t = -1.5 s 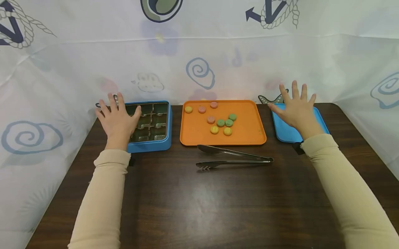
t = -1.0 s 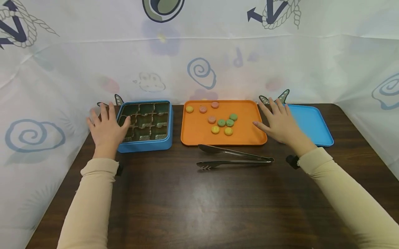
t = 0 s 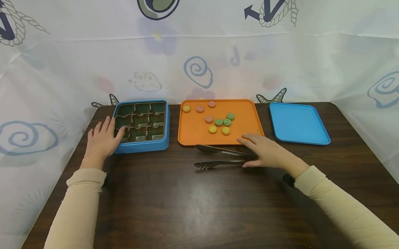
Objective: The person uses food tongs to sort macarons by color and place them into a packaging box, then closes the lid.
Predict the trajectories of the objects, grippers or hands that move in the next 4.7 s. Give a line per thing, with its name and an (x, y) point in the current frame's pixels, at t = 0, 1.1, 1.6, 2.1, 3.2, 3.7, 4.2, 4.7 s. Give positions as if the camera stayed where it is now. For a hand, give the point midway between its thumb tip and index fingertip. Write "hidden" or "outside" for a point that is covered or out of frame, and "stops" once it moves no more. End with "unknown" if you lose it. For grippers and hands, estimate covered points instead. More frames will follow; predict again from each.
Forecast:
metal tongs: (233, 158) (231, 152) (230, 132) (242, 115) (245, 118) (244, 118) (233, 111) (203, 106)
blue box with compartments: (141, 126) (141, 126) (141, 125) hidden (149, 129) stops
green macaron: (231, 116) (231, 116) (231, 116) (231, 116) (232, 115) (231, 115) (219, 105) (189, 99)
right hand: (235, 152) (232, 152) (237, 135) (249, 123) (251, 127) (250, 127) (238, 120) (211, 115)

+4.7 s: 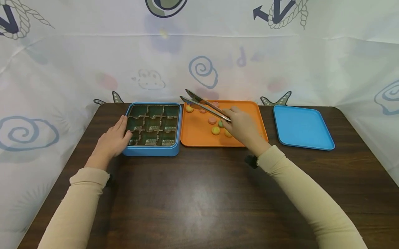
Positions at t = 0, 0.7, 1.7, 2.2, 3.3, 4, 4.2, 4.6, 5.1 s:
metal tongs: (208, 107) (186, 114) (192, 115) (207, 105) (226, 109) (227, 109) (227, 109) (227, 110) (228, 106)
green macaron: (194, 100) (171, 109) (172, 115) stops
right hand: (216, 116) (195, 122) (198, 118) (213, 112) (230, 117) (230, 118) (230, 118) (229, 119) (231, 115)

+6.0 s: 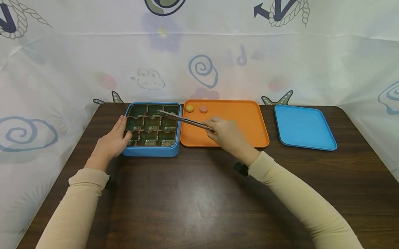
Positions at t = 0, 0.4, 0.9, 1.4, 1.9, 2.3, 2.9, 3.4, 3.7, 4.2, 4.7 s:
metal tongs: (190, 122) (186, 125) (190, 127) (195, 122) (217, 117) (235, 117) (249, 125) (250, 125) (250, 126) (250, 124) (244, 117)
green macaron: (231, 124) (231, 124) (231, 124) (231, 124) (231, 124) (231, 124) (231, 124) (231, 124) (233, 121) (234, 118) (226, 111)
right hand: (199, 128) (197, 132) (197, 131) (202, 128) (222, 124) (241, 126) (256, 134) (257, 135) (257, 135) (257, 132) (251, 127)

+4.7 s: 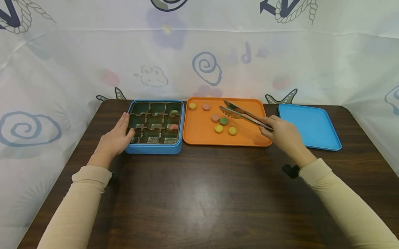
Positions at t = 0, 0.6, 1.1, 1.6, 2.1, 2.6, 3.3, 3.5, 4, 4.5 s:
metal tongs: (248, 116) (220, 120) (198, 133) (194, 137) (193, 136) (195, 134) (212, 108) (215, 108) (217, 109) (219, 109)
green macaron: (230, 109) (198, 114) (173, 128) (171, 133) (169, 132) (169, 140) stops
right hand: (255, 125) (228, 128) (208, 138) (203, 142) (202, 142) (204, 139) (220, 116) (222, 115) (223, 116) (224, 117)

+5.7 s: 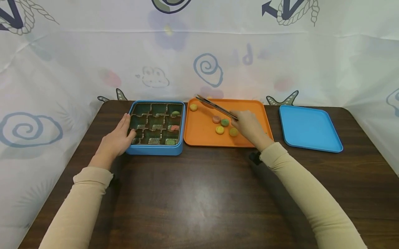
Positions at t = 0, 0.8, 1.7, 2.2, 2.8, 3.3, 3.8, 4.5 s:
metal tongs: (220, 109) (187, 106) (177, 114) (183, 109) (203, 103) (211, 107) stops
pink macaron: (206, 103) hidden (159, 114) stops
right hand: (224, 118) (197, 116) (184, 119) (191, 115) (207, 110) (215, 113) stops

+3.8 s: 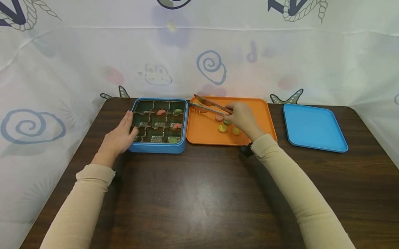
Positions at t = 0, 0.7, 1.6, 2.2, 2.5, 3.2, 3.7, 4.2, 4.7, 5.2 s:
metal tongs: (214, 107) (214, 107) (223, 101) (206, 104) (192, 109) (178, 117) (181, 115) (211, 103) (230, 101) (235, 112)
yellow macaron: (196, 105) (198, 104) (205, 95) (186, 98) (170, 102) (158, 111) (160, 125) stops
right hand: (218, 113) (219, 114) (228, 109) (214, 112) (201, 115) (186, 123) (191, 120) (217, 112) (235, 108) (242, 117)

